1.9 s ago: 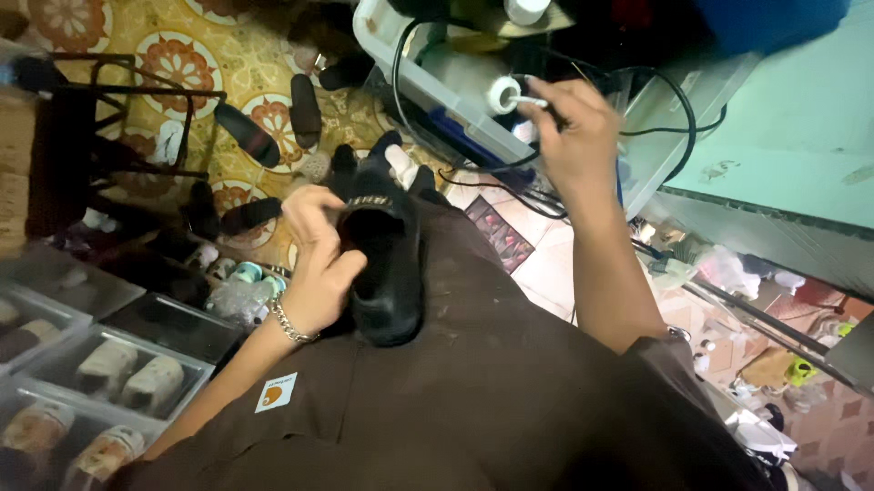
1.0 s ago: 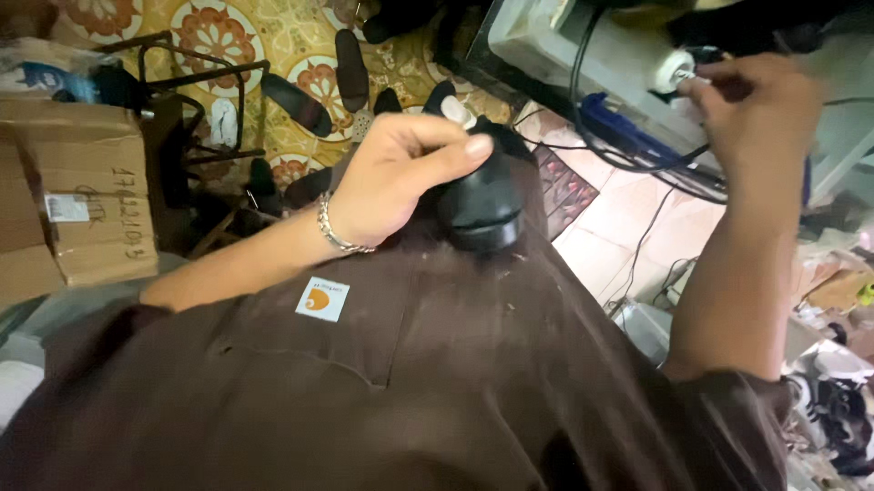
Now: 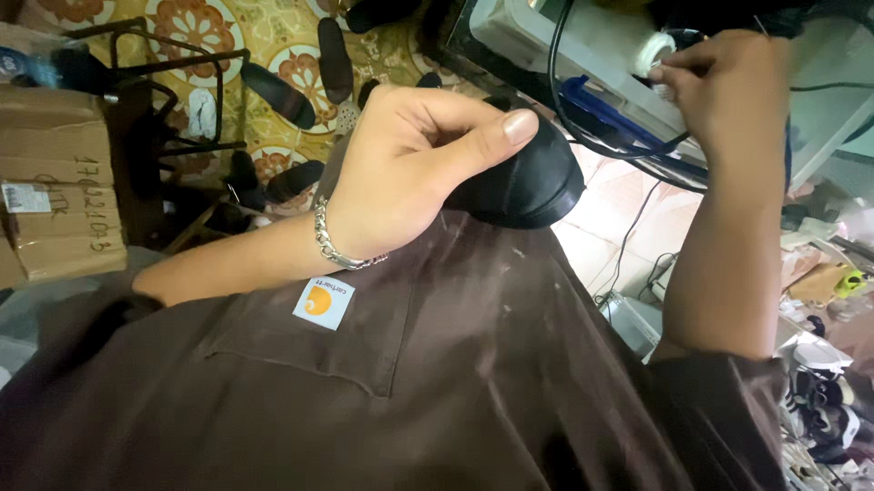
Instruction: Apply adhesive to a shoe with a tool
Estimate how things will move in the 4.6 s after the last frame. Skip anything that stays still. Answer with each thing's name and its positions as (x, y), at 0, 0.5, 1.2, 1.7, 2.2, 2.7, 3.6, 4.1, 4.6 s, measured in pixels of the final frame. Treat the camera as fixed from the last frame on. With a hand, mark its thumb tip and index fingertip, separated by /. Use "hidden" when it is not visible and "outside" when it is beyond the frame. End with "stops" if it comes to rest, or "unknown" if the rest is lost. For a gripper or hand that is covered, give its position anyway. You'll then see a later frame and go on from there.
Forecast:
black leather loafer: (516, 172) (487, 187) (583, 163) (655, 138) (652, 169) (697, 165) (717, 158) stops
thin white-handled applicator tool: (661, 64) (666, 59) (699, 57) (727, 56) (791, 87) (868, 123) (819, 171) (798, 178) (788, 173)
left hand: (526, 126)/(532, 145) (495, 149)/(505, 169) (587, 106)/(582, 138) (653, 104)/(635, 119) (635, 190)/(640, 160) (699, 151)/(689, 135) (737, 131)/(721, 132) (736, 137)/(714, 138) (730, 135)/(708, 139)
right hand: (658, 67)/(660, 62) (663, 57)/(670, 53) (667, 56)/(669, 54) (750, 64)/(758, 63) (851, 109)/(854, 122) outside outside/(856, 144) outside/(849, 142) (863, 159)/(840, 141)

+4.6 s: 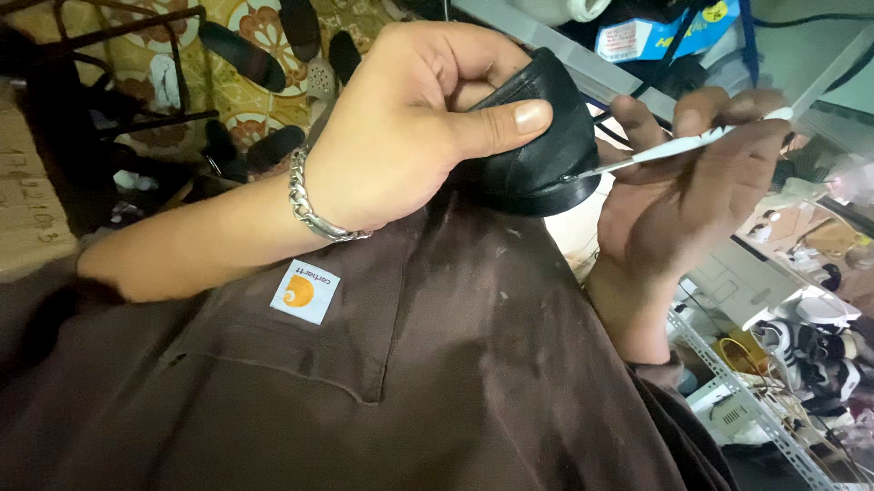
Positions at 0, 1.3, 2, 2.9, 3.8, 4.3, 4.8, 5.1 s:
black leather loafer: (537, 150) (530, 134) (534, 127) (553, 124) (543, 122) (426, 138) (325, 120) (283, 118)
thin white-handled applicator tool: (679, 146) (704, 156) (712, 156) (765, 132) (733, 128) (661, 123) (553, 81) (541, 71)
left hand: (548, 116)/(535, 120) (560, 200)/(523, 104) (532, 170)/(504, 103) (531, 69)/(554, 61) (533, 67)/(541, 67) (417, 58)/(355, 105) (276, 66)/(254, 102) (220, 65)/(224, 100)
right hand: (757, 129)/(739, 105) (786, 145)/(750, 108) (794, 150)/(763, 103) (860, 126)/(813, 95) (831, 127)/(792, 84) (764, 111)/(721, 66) (646, 34)/(598, 12) (625, 12)/outside

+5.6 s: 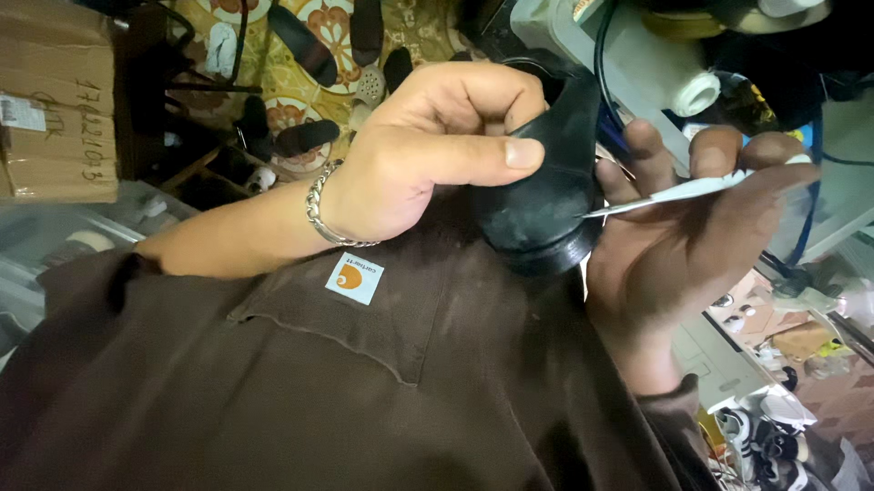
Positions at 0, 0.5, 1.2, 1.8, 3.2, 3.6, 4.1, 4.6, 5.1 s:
black leather loafer: (544, 184) (550, 192) (538, 182) (547, 204) (577, 171) (577, 181) (549, 159) (464, 76) (387, 65)
thin white-handled applicator tool: (694, 190) (694, 180) (685, 165) (713, 198) (717, 190) (711, 202) (762, 204) outside outside
left hand: (537, 150)/(481, 163) (545, 155)/(488, 167) (518, 147)/(473, 164) (598, 132)/(504, 165) (598, 188)/(543, 160) (574, 203)/(534, 166) (569, 160)/(505, 143) (471, 47)/(427, 86) (391, 6)/(374, 26)
right hand: (804, 176)/(754, 144) (803, 168)/(758, 139) (778, 146)/(735, 125) (817, 200)/(785, 159) (807, 193)/(784, 162) (806, 209)/(775, 173) (846, 221)/(820, 178) outside outside

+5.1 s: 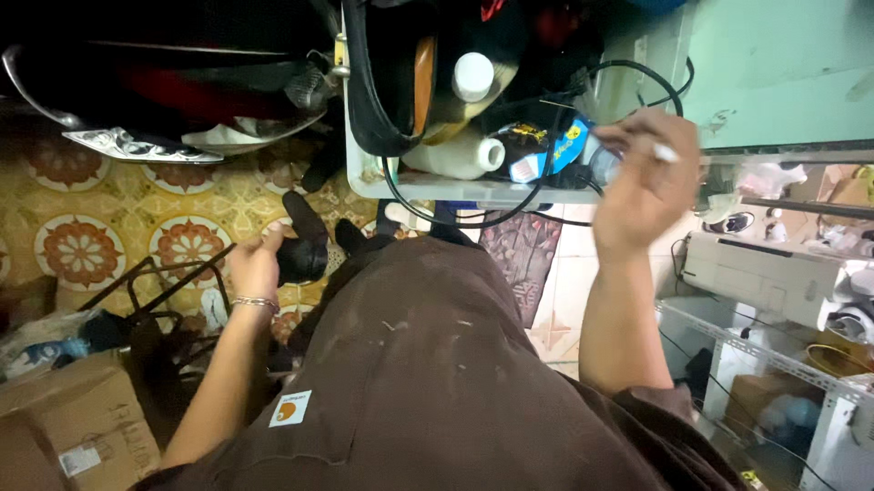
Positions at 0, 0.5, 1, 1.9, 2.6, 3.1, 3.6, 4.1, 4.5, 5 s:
black leather loafer: (298, 258) (294, 269) (276, 281) (277, 272) (308, 216) (483, 81) (478, 105) (478, 105) (478, 105) hidden
thin white-handled applicator tool: (631, 138) (536, 35) (553, 110) (535, 113) (589, 270) (617, 271) (630, 174) (708, 229) outside outside
white bottle cap: (472, 75) (475, 83) (491, 156) (477, 142) (485, 157) stops
left hand: (280, 223)/(277, 241) (272, 236)/(255, 278) (259, 257)/(258, 274) (256, 241)/(258, 264) (346, 418)/(314, 399) (469, 221)/(501, 194) (577, 289)/(589, 257) (685, 272)/(670, 269) (769, 338)/(775, 333) (821, 349)/(840, 360)
right hand: (633, 129)/(633, 114) (463, 101)/(479, 73) (491, 177)/(494, 138) (473, 158)/(487, 143) (575, 277)/(570, 255) (595, 260)/(604, 244) (567, 208)/(588, 178) (708, 255)/(705, 254) outside (865, 267)/outside

